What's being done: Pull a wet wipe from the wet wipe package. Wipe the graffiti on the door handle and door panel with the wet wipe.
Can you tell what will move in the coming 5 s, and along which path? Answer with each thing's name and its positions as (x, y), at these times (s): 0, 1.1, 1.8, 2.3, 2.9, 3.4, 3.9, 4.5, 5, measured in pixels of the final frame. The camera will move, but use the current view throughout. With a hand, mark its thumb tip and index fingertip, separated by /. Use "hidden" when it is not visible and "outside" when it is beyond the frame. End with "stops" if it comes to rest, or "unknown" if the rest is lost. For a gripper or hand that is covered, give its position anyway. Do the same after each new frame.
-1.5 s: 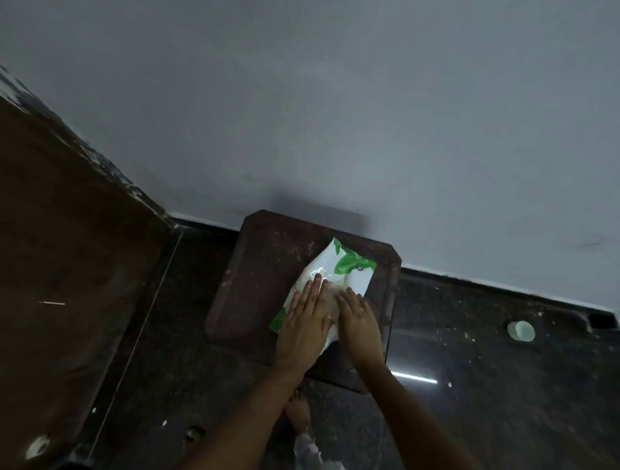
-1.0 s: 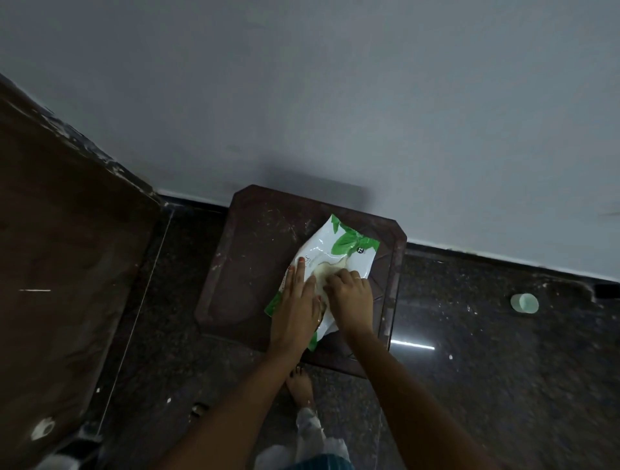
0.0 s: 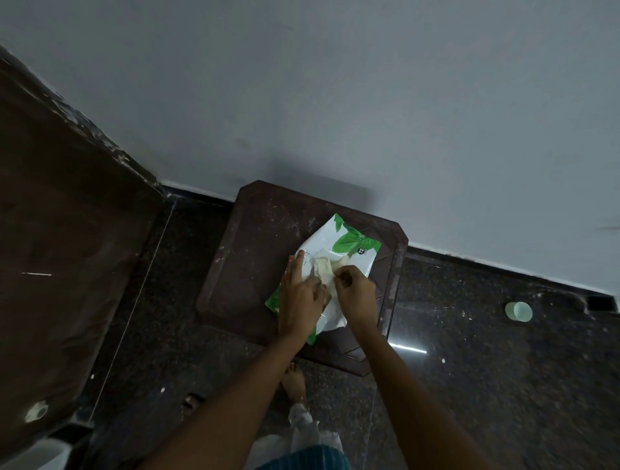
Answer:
white wet wipe: (327, 272) (331, 274) (349, 267) (240, 243) outside hidden hidden hidden hidden
left hand: (318, 283)/(316, 285) (314, 286)/(317, 269) (316, 281)/(317, 273) (248, 223)/(254, 228) outside unknown
right hand: (340, 278)/(336, 273) (347, 270)/(345, 271) (377, 264)/(374, 270) (247, 274)/(241, 269) outside unknown

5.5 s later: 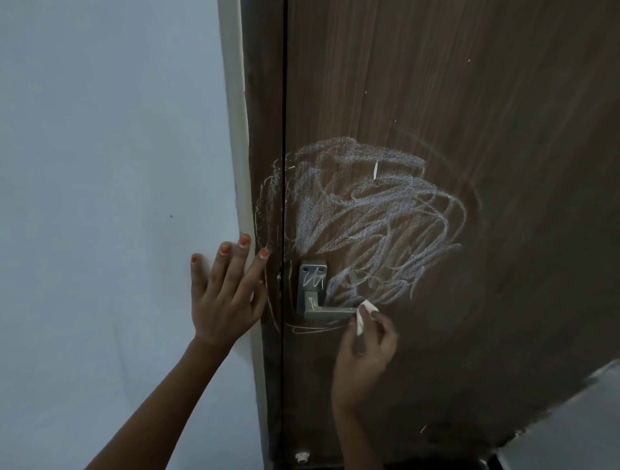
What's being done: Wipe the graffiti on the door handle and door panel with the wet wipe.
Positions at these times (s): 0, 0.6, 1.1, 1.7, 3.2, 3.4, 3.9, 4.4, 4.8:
white wet wipe: (365, 314) (361, 309) (363, 313) (304, 301) (321, 305) (320, 299) (340, 307) (324, 306) (364, 312)
right hand: (352, 325)/(361, 306) (363, 321)/(360, 306) (359, 329)/(351, 307) (304, 325)/(295, 300) (297, 361)/(290, 338) (287, 349)/(283, 328) (329, 332)/(321, 323) (303, 331)/(298, 316) (368, 317)/(369, 299)

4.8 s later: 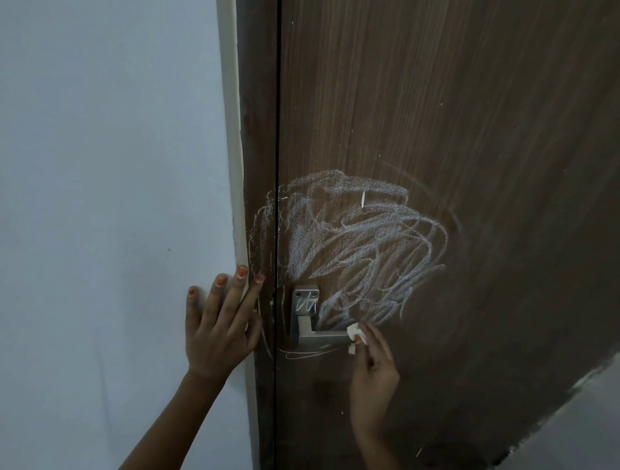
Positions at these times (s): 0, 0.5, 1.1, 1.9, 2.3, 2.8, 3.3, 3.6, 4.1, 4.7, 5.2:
white wet wipe: (356, 335) (321, 352) (298, 345) (304, 344) (356, 349) (341, 332) (358, 337) (308, 328) (299, 318) (308, 316) (309, 310)
right hand: (361, 340)/(361, 322) (322, 350)/(320, 341) (297, 350)/(297, 335) (304, 363)/(294, 349) (357, 353)/(352, 340) (314, 384)/(310, 341) (355, 359)/(353, 336) (296, 364)/(287, 340) (304, 346)/(294, 321) (317, 342)/(303, 320) (315, 333)/(304, 309)

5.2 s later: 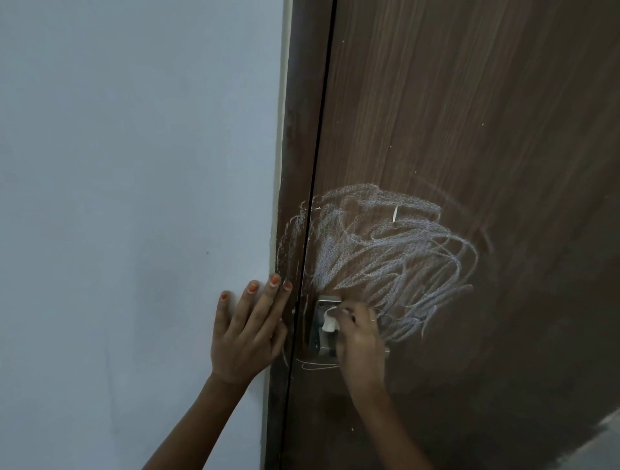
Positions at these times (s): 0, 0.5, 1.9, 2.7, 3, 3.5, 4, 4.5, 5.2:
white wet wipe: (331, 321) (328, 323) (322, 346) (381, 360) (323, 352) (319, 361) (313, 360) (304, 344) (318, 356)
right hand: (336, 345)/(327, 319) (334, 343)/(326, 323) (317, 397)/(307, 361) (384, 362)/(389, 349) (325, 359)/(328, 348) (321, 357)/(324, 347) (316, 357)/(323, 347) (308, 347)/(309, 342) (323, 355)/(333, 345)

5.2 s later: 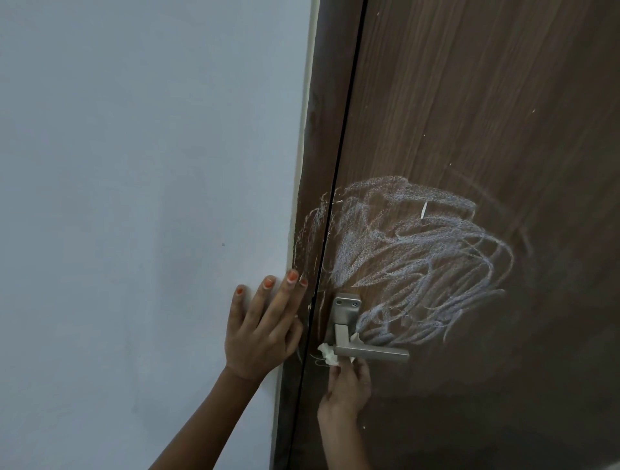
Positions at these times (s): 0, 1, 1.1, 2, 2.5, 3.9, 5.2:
white wet wipe: (332, 354) (332, 355) (324, 351) (333, 349) (332, 349) (401, 364) (333, 305)
right hand: (337, 353)/(348, 344) (333, 354)/(339, 346) (319, 353)/(322, 347) (339, 349)/(351, 341) (338, 348)/(346, 344) (407, 367)/(404, 357) (339, 315)/(333, 296)

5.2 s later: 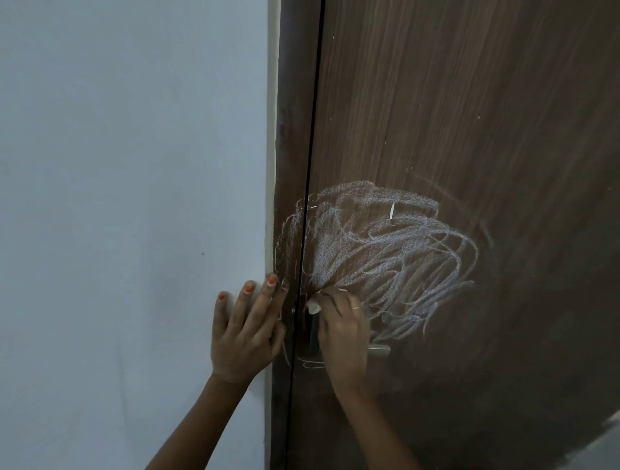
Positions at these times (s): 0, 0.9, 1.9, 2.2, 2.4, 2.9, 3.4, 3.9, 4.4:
white wet wipe: (315, 306) (337, 283) (323, 245) (337, 259) (315, 238) (338, 223) (324, 209) (300, 218) (314, 221)
left hand: (278, 310)/(282, 278) (277, 309)/(282, 278) (278, 309)/(282, 277) (278, 310)/(281, 277) (277, 311)/(281, 278) (277, 311)/(281, 278) (274, 309)/(272, 279) (275, 303)/(261, 272) (268, 235)/(246, 192)
right hand: (322, 315)/(314, 298) (340, 299)/(333, 282) (317, 261)/(324, 246) (332, 272)/(339, 257) (312, 255)/(317, 239) (335, 235)/(338, 219) (328, 221)/(335, 204) (309, 231)/(308, 211) (320, 235)/(319, 215)

